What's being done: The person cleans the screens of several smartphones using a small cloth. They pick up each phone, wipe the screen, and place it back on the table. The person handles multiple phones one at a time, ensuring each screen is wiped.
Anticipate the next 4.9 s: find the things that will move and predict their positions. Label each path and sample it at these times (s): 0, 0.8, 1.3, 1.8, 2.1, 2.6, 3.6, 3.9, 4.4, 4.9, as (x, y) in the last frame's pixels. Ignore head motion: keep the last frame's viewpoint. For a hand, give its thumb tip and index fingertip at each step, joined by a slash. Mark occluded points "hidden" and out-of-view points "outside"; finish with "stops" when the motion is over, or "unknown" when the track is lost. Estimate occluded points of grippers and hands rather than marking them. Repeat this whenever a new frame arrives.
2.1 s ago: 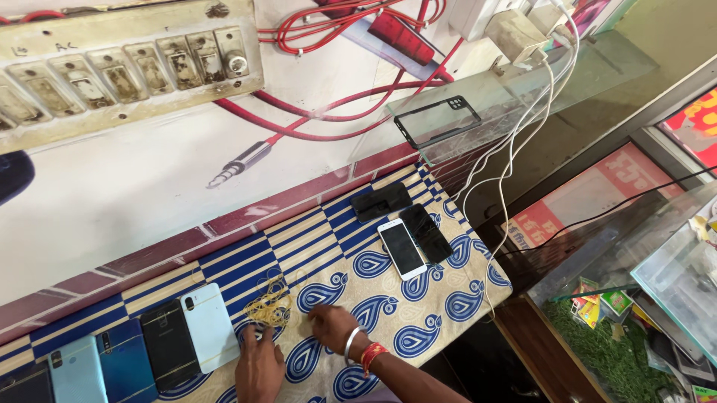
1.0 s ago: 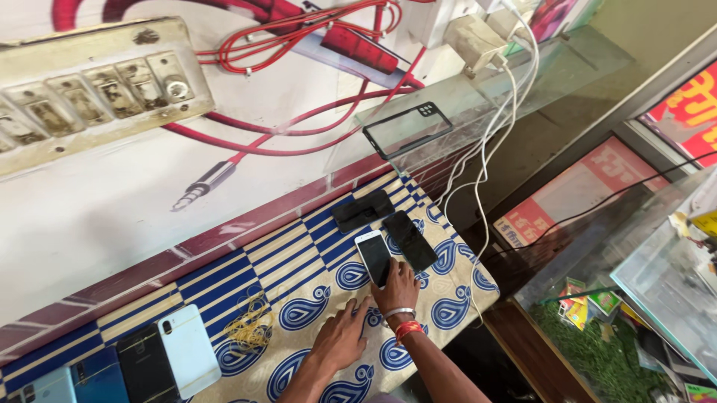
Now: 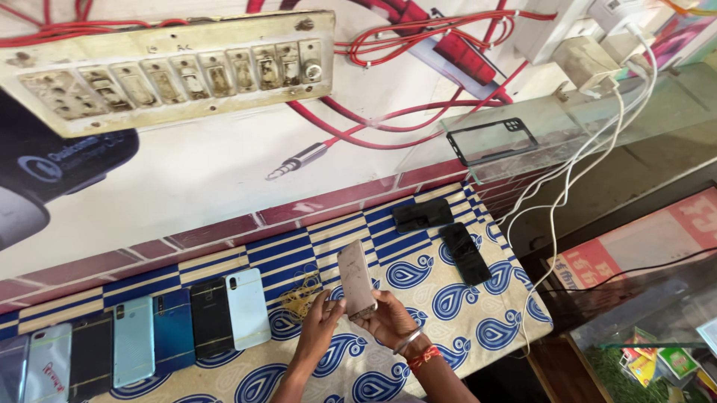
white smartphone with rose-gold back: (356, 279) (324, 290) (333, 283) (338, 283) (332, 285) (326, 275) (286, 310) (282, 310) (289, 309) (293, 343)
left hand: (343, 299)/(331, 290) (327, 299)/(322, 294) (364, 344)/(360, 301) (363, 363)/(358, 317) (336, 335)/(307, 290) (379, 360)/(358, 301) (341, 284)/(342, 270) (347, 281)/(344, 283) (371, 331)/(370, 294) (324, 285)/(318, 248)
right hand: (376, 289)/(353, 291) (333, 294)/(330, 278) (361, 267)/(310, 273) (367, 265)/(308, 274) (360, 264)/(317, 270) (358, 260)/(303, 263) (324, 290)/(277, 313) (317, 295)/(270, 313) (319, 303)/(274, 317) (306, 302)/(267, 319)

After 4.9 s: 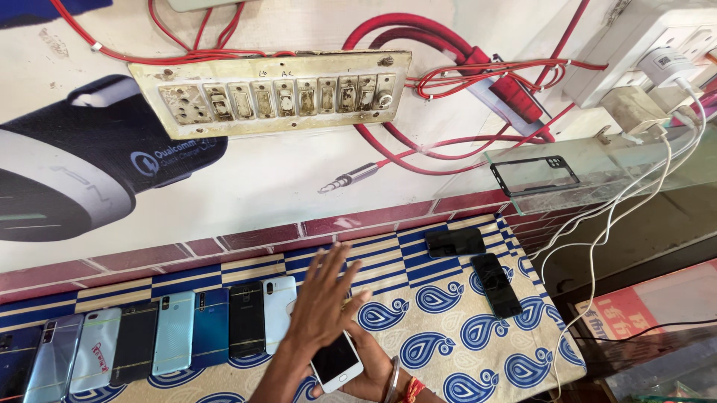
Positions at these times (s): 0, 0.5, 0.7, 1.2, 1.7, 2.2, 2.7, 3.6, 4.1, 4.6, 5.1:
white smartphone with rose-gold back: (329, 349) (326, 343) (327, 345) (336, 342) (327, 319) (336, 318) (330, 325) (335, 340) (340, 339) (333, 322) (342, 313)
left hand: (364, 296)/(357, 260) (306, 264)/(304, 262) (316, 267)/(311, 266) (346, 284)/(323, 259) (395, 324)/(378, 280) (412, 353)/(406, 311) (404, 322)/(407, 327) (336, 272)/(335, 271) (327, 273)/(318, 265) (376, 304)/(349, 268) (412, 344)/(401, 293)
right hand: (343, 311)/(304, 324) (343, 309)/(298, 328) (347, 309)/(301, 329) (358, 303)/(313, 325) (361, 314)/(321, 320) (352, 324)/(316, 330) (350, 323)/(315, 334) (350, 302)/(310, 320) (352, 304)/(315, 317) (371, 299)/(322, 302) (376, 304)/(330, 306)

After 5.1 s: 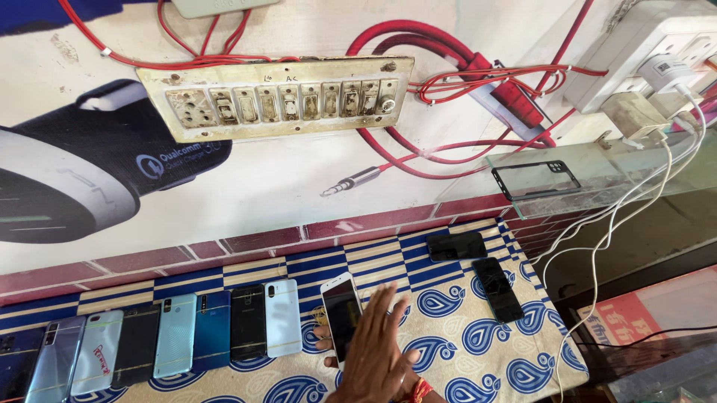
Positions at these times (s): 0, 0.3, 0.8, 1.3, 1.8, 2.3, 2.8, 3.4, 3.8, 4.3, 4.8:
white smartphone with rose-gold back: (344, 317) (344, 314) (341, 323) (347, 319) (357, 306) (360, 304) (333, 317) (338, 335) (349, 324) (355, 320) (374, 309)
left hand: (414, 348)/(403, 296) (416, 340)/(411, 295) (375, 293)/(365, 263) (367, 300)/(334, 270) (399, 342)/(366, 297) (427, 366)/(393, 305) (404, 313)/(385, 271) (333, 259)/(317, 261) (335, 274)/(314, 267) (320, 307)/(315, 311) (328, 341)/(317, 322)
right hand: (378, 308)/(332, 310) (377, 309)/(331, 314) (363, 302)/(322, 313) (370, 301)/(326, 307) (385, 291)/(339, 293) (398, 295)/(345, 290) (364, 307)/(317, 318) (353, 304)/(314, 318) (368, 305)/(334, 308) (375, 298)/(338, 311) (396, 289)/(358, 294)

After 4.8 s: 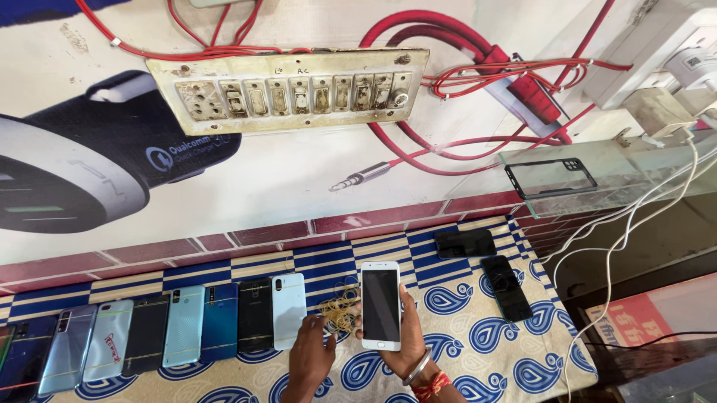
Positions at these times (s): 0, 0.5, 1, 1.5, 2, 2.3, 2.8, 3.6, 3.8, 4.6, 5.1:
white smartphone with rose-gold back: (381, 306) (387, 305) (387, 308) (383, 310) (380, 310) (381, 309) (381, 308) (388, 305) (387, 306) (377, 310) (358, 327)
yellow rubber band: hidden hidden (328, 305) (338, 302) (346, 302) (348, 303) (344, 304) (351, 312) (352, 315) (350, 307) (344, 289)
left hand: (334, 335)/(323, 317) (324, 315)/(323, 294) (325, 309)/(321, 305) (330, 305)/(331, 300) (342, 308)/(339, 306) (345, 308)/(343, 299) (342, 306)/(342, 303) (354, 313)/(358, 317) (358, 317)/(363, 316) (358, 316)/(347, 295) (337, 297)/(334, 291)
right hand: (404, 286)/(365, 290) (406, 285)/(372, 291) (398, 291)/(372, 294) (384, 293)/(365, 297) (381, 293)/(356, 301) (387, 293)/(361, 300) (388, 292)/(360, 302) (394, 291)/(371, 299) (393, 291)/(371, 303) (376, 296)/(356, 305) (348, 325)/(342, 328)

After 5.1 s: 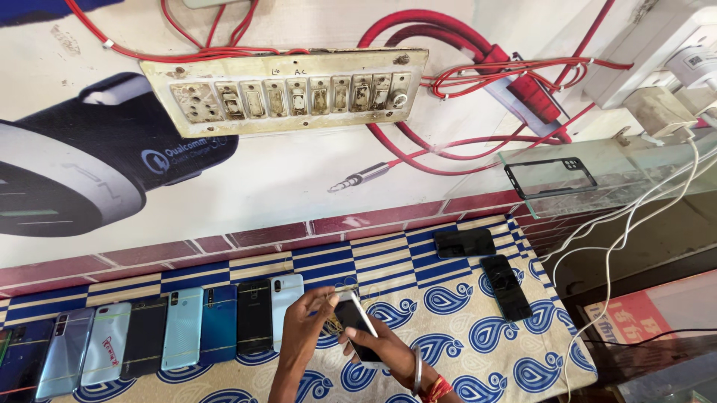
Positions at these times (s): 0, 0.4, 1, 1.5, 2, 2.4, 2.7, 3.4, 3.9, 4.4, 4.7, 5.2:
white smartphone with rose-gold back: (357, 328) (353, 324) (351, 321) (348, 321) (340, 335) (339, 337) (345, 329) (365, 321) (350, 323) (349, 324) stops
yellow rubber band: (344, 290) (346, 299) (338, 305) (334, 307) (326, 321) (323, 327) (329, 315) (341, 287) (341, 307) (340, 309) (340, 315) (334, 314)
left hand: (337, 299)/(334, 293) (355, 308)/(338, 304) (359, 313)/(341, 301) (343, 313)/(337, 294) (327, 296)/(323, 301) (316, 292)/(322, 303) (297, 290)/(315, 304) (340, 304)/(328, 270) (362, 315)/(342, 309) (358, 305)/(345, 307) (351, 309)/(346, 307) (339, 296)/(336, 296)
right hand: (348, 327)/(342, 330) (342, 339)/(346, 321) (348, 346)/(350, 312) (362, 352)/(354, 298) (357, 357)/(339, 307) (353, 360)/(337, 310) (359, 360)/(340, 311) (359, 330)/(350, 315) (350, 350)/(344, 328) (349, 349)/(346, 322) (351, 353)/(345, 320) (348, 351)/(342, 310)

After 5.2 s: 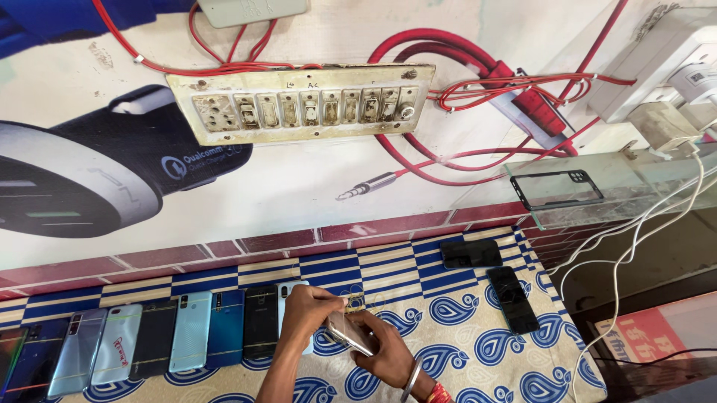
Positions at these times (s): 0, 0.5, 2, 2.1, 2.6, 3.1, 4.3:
white smartphone with rose-gold back: (350, 334) (347, 335) (348, 334) (348, 334) (361, 317) (370, 332) (374, 331)
yellow rubber band: (339, 320) (337, 324) (337, 322) (338, 323) (353, 304) (367, 303) (372, 301)
left hand: (345, 302)/(341, 303) (334, 307)/(332, 306) (338, 306)/(336, 308) (337, 306)/(337, 308) (335, 291)/(342, 296) (340, 295)/(351, 310) (345, 298)/(349, 318)
right hand: (353, 358)/(348, 317) (353, 361)/(347, 315) (351, 361)/(344, 317) (351, 361)/(343, 317) (354, 337)/(351, 310) (393, 301)/(355, 322) (403, 304)/(367, 318)

